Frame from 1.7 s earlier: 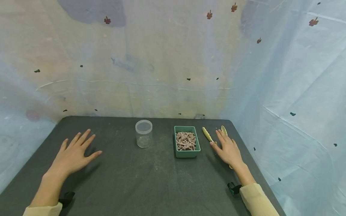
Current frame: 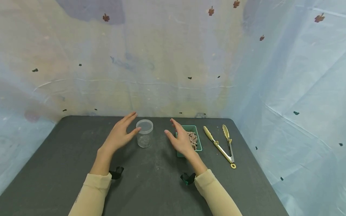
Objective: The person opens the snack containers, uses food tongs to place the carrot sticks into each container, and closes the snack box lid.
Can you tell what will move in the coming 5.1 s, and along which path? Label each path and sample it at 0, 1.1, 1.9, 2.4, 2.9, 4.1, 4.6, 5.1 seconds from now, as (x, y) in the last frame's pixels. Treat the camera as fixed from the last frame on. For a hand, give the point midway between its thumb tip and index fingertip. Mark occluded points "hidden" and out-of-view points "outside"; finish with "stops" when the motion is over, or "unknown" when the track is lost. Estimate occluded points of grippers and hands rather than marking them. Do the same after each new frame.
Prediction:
left hand: (136, 122) (142, 127) stops
right hand: (166, 124) (148, 131) (145, 130) stops

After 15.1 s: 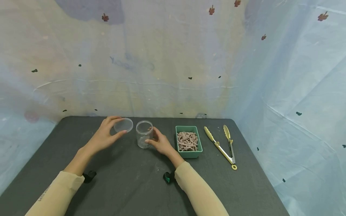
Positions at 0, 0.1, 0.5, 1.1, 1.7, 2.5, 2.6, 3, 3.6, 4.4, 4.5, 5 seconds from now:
clear round plastic lid: (123, 125) (122, 127) (119, 139) (119, 145) stops
yellow and steel food tongs: (225, 146) (225, 146) (225, 146) (225, 146) (225, 146) (225, 146) (225, 146) (225, 146) (225, 146) (229, 144) (230, 145) (233, 142)
left hand: (122, 126) (120, 128) (118, 139) (118, 147) (122, 138) (140, 124) (141, 124) (141, 127) stops
right hand: (145, 134) (145, 134) (145, 134) (145, 134) (147, 133) (193, 120) (202, 121) (224, 132) (224, 145) (229, 144) (229, 144) (231, 140)

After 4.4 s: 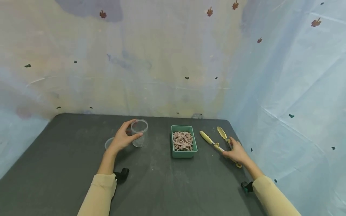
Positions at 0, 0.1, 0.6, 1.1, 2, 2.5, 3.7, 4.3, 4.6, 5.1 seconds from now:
yellow and steel food tongs: (223, 145) (224, 145) (227, 143) (224, 132) (206, 134) (203, 135) (203, 136) stops
right hand: (223, 145) (224, 144) (225, 140) (223, 132) (201, 133) (198, 135) (201, 137) (202, 138) stops

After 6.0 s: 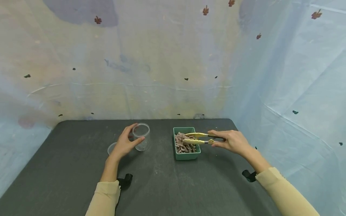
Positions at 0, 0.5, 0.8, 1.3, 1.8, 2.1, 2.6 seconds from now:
yellow and steel food tongs: (209, 139) (210, 135) (211, 134) (207, 128) (197, 123) (190, 122) (176, 121)
bunch of brownish snack sticks: (185, 138) (186, 133) (186, 130) (183, 124) (172, 121) (164, 120) (150, 119)
right hand: (208, 140) (210, 137) (211, 135) (207, 130) (197, 125) (189, 123) (175, 121)

